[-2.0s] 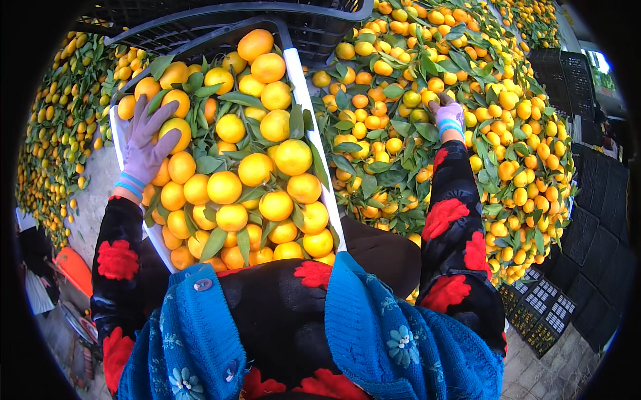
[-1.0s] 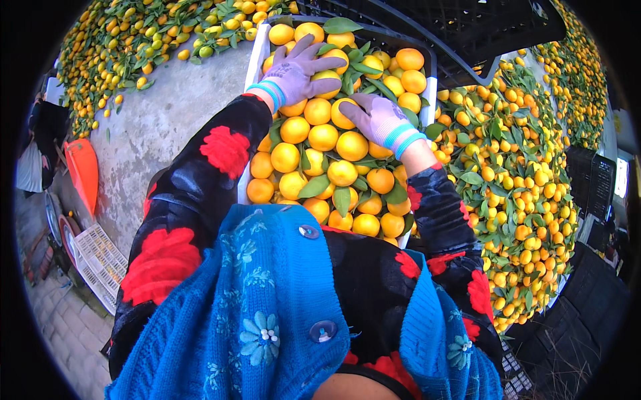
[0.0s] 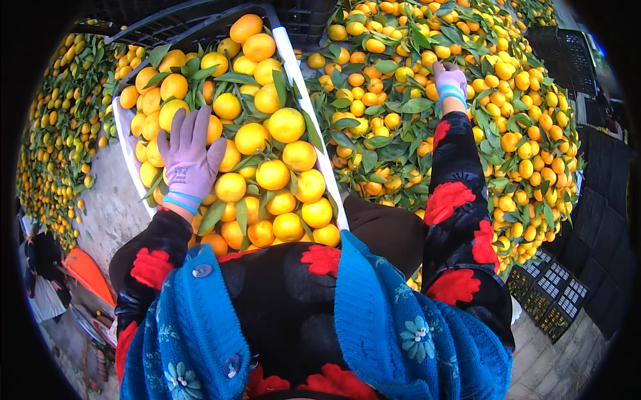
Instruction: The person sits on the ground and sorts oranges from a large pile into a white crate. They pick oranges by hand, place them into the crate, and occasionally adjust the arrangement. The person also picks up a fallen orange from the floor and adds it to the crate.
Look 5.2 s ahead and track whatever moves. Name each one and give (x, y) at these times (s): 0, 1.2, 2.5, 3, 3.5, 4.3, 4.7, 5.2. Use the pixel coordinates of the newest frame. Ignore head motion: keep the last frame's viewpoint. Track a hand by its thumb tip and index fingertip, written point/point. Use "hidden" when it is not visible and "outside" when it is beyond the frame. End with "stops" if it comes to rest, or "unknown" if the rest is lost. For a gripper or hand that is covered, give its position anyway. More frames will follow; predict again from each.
orange: (442, 68) (235, 119) stops
orange with leaves: hidden hidden (279, 26) (206, 98) (201, 100) (201, 100) (201, 100) hidden
orange with leaves: hidden hidden hidden hidden (455, 71) (340, 42) (236, 85) (234, 90)
left hand: (220, 140)/(205, 108) (240, 134)/(219, 104) (260, 151)/(229, 108) (232, 140)/(205, 97) (215, 130)/(197, 90) (231, 124)/(210, 87) (238, 122)/(216, 86) (247, 120)/(222, 75)
right hand: (430, 63)/(438, 64) (242, 113)/(242, 94) (309, 47)/(310, 12) (224, 106)/(210, 82) (440, 68)/(440, 67) (355, 65)/(354, 29) (227, 72)/(258, 63) (233, 60)/(246, 65)

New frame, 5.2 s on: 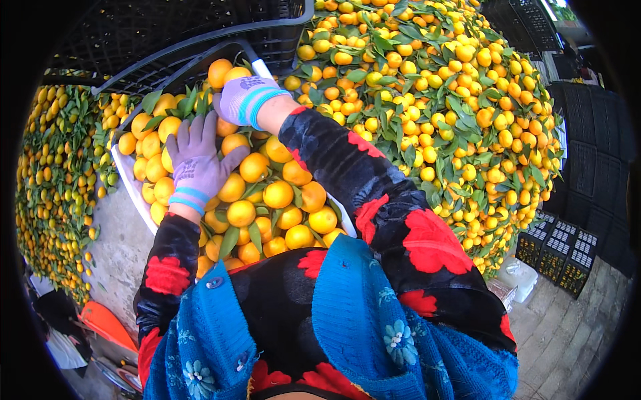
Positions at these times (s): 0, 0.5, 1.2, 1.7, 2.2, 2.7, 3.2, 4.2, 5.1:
orange with leaves: hidden (485, 119) (400, 50) (195, 106) stops
orange with leaves: hidden hidden hidden hidden hidden (475, 120) (257, 69) (222, 96) (222, 96)
left hand: (243, 150)/(213, 111) (229, 157)/(205, 119) (250, 147)/(221, 112) (253, 147)/(226, 111) (240, 154)/(220, 112) (229, 158)/(212, 117) (247, 149)/(228, 110) (227, 145)/(218, 106) (233, 145)/(223, 106)
right hand: (220, 96)/(231, 99) (482, 112)/(493, 113) (424, 68)/(419, 47) (201, 102)/(194, 82) (199, 106)/(198, 87) (468, 116)/(482, 116) (269, 91)/(264, 53) (335, 41)/(332, 32) (444, 70)/(430, 48)

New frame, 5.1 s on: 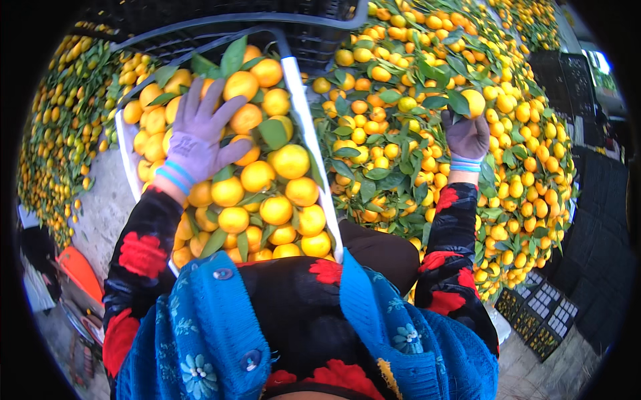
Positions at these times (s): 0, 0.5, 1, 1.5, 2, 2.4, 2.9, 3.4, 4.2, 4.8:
orange with leaves: (472, 103) (215, 58) (212, 64) (198, 69) stops
orange: hidden hidden hidden hidden (497, 119) (276, 52) (235, 56) (217, 58) stops
orange: hidden hidden hidden hidden hidden hidden hidden hidden (458, 98) (247, 50)
left hand: (242, 141)/(241, 98) (266, 139)/(256, 96) (263, 138)/(254, 94) (234, 139)/(233, 96) (241, 144)/(241, 99) (259, 138)/(252, 92) (267, 135)/(259, 93) (244, 135)/(245, 93) (252, 133)/(251, 96) (268, 130)/(264, 95)
right hand: (483, 118)/(475, 91) (205, 72)/(218, 39) (202, 73)/(223, 35) (465, 85)/(468, 80) (491, 115)/(502, 116) (283, 71)/(278, 39) (242, 62)/(232, 51) (401, 68)/(396, 57) (460, 103)/(465, 94) (275, 55)/(276, 35)

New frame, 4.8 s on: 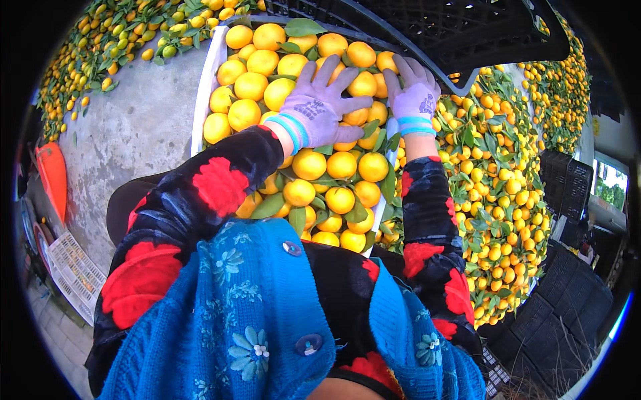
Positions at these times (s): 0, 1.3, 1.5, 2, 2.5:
orange: (389, 63) (359, 56) (359, 56) (359, 56) hidden
white-lined crate of oranges: (302, 130) (302, 130) (302, 130) (300, 133) (293, 150)
left hand: (354, 130)/(366, 101) (216, 71)/(203, 52) (186, 119)/(179, 111) (221, 186)/(218, 172) (208, 195)/(205, 177)
right hand: (386, 73)/(394, 58) (403, 183)/(400, 178) (397, 186)/(387, 183) (390, 184)/(388, 187) (366, 208)/(367, 204)

